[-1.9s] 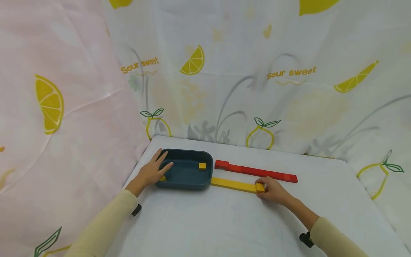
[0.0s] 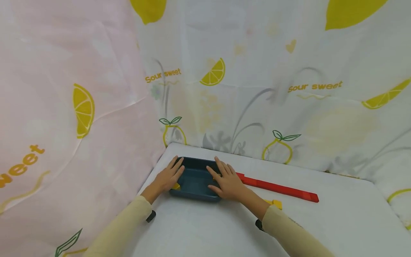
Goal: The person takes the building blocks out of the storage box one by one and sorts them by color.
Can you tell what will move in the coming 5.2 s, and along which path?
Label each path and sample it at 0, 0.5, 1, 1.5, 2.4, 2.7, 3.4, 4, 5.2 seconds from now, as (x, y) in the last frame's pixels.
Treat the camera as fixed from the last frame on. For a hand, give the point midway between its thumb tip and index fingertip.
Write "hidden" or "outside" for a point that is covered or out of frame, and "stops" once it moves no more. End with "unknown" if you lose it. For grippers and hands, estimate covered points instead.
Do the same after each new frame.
yellow cube block: (176, 186) (176, 186) (176, 186) (176, 186) (177, 186) (179, 186) (186, 178) (194, 170) (210, 176)
right hand: (204, 177) (196, 176) (185, 179) (181, 181) (175, 185) (176, 186) (180, 178) (186, 172) (203, 179)

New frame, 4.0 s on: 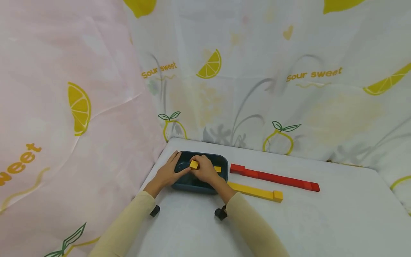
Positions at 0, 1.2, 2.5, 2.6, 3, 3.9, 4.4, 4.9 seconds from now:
yellow cube block: (194, 165) (210, 170) (282, 180) (285, 182) (290, 191) (289, 195) stops
right hand: (186, 166) (203, 173) (274, 182) (277, 183) (282, 193) (280, 197) stops

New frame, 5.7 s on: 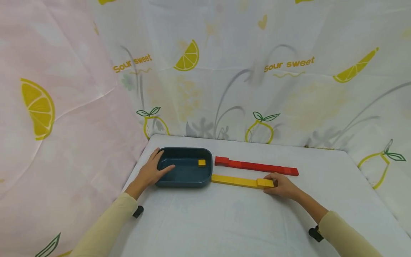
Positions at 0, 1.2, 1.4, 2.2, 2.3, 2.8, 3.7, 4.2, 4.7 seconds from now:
yellow cube block: (202, 163) (202, 163) (202, 163) hidden hidden hidden (187, 168) (184, 169) (183, 168)
right hand: (260, 186) (232, 163) (216, 162) (183, 164) (181, 165) (182, 167) (182, 171) (178, 173) (176, 170)

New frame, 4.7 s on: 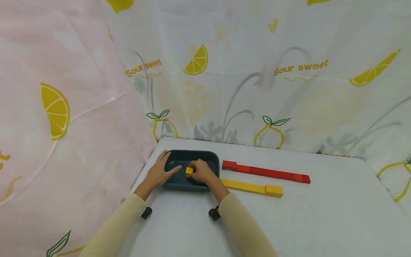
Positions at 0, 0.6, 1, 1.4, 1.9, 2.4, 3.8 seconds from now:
yellow cube block: (189, 171) (189, 164) (193, 165) (207, 166) (229, 171) (266, 176) hidden
right hand: (183, 173) (182, 165) (187, 167) (200, 168) (222, 174) (258, 178) unknown

